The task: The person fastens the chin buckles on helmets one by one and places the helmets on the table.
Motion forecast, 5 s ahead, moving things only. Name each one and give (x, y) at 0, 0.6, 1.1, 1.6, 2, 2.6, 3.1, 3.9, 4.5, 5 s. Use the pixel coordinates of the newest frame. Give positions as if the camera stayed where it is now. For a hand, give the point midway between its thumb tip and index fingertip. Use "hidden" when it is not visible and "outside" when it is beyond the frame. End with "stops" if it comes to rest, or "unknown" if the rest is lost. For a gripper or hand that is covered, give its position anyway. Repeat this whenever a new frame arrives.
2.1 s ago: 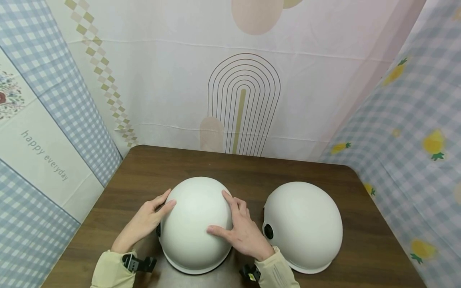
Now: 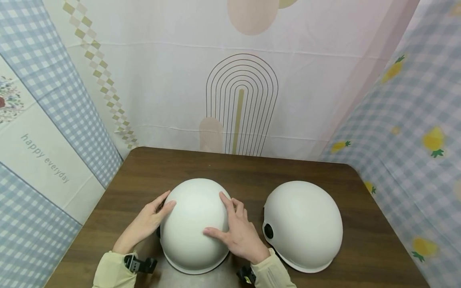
left hand: (174, 195) (180, 194) (183, 194) (188, 192) (191, 193) (194, 192) (255, 206) (300, 213) (302, 209) (302, 210)
right hand: (214, 209) (214, 210) (214, 209) (216, 207) (220, 207) (291, 187) (335, 198) unknown

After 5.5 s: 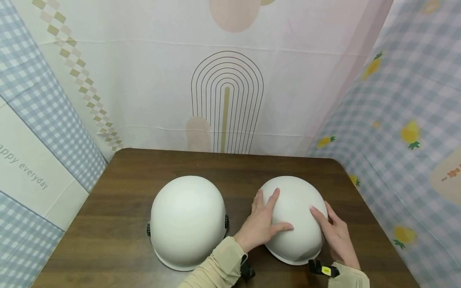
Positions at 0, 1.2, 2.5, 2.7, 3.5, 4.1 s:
white helmet: (292, 220) (298, 217) (301, 216) stops
right hand: (321, 203) (323, 194) (324, 192) (322, 193) (321, 192) (314, 193)

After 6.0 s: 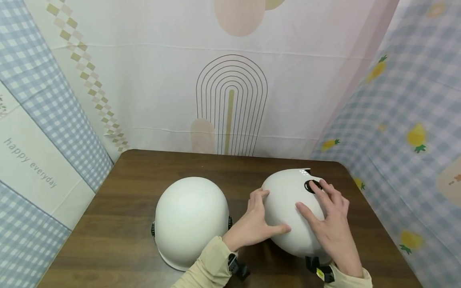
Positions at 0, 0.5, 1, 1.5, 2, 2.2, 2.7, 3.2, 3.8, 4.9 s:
white helmet: (298, 214) (294, 214) (292, 213) (291, 213) (291, 214) (291, 214) (287, 213) (285, 214) (282, 214) (285, 217)
left hand: (280, 206) (294, 199) (308, 198) (305, 196) (305, 198) (303, 197) (297, 196) (293, 198) (286, 197) (270, 201)
right hand: (307, 193) (300, 194) (306, 192) (322, 206) (313, 214) (310, 216) (309, 216) (305, 217) (302, 216) (309, 209)

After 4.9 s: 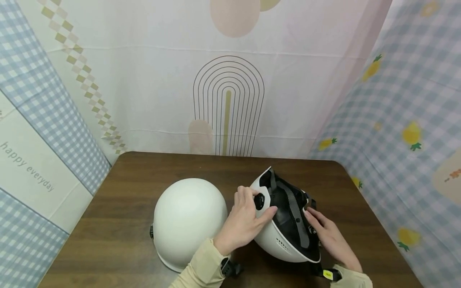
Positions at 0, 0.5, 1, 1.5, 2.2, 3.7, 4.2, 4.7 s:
left hand: (268, 201) (261, 196) (259, 203) (256, 208) (255, 212) (270, 203) (268, 208) (265, 210)
right hand: (307, 209) (308, 205) (311, 202) (311, 200) (312, 200) (331, 209) unknown

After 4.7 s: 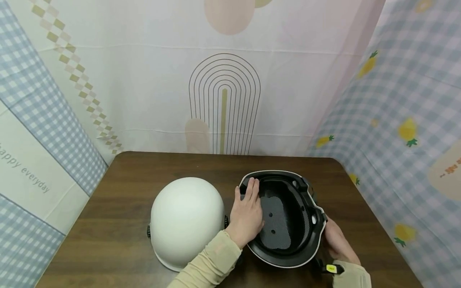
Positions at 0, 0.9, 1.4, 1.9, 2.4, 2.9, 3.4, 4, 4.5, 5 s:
left hand: (262, 208) (263, 207) (264, 201) (261, 197) (266, 198) (268, 190) (267, 191) (275, 196) (280, 202) (282, 207)
right hand: (315, 205) (358, 215) (382, 221) (403, 237) (408, 226) (390, 206) (340, 196) (319, 198) (300, 203) (292, 205)

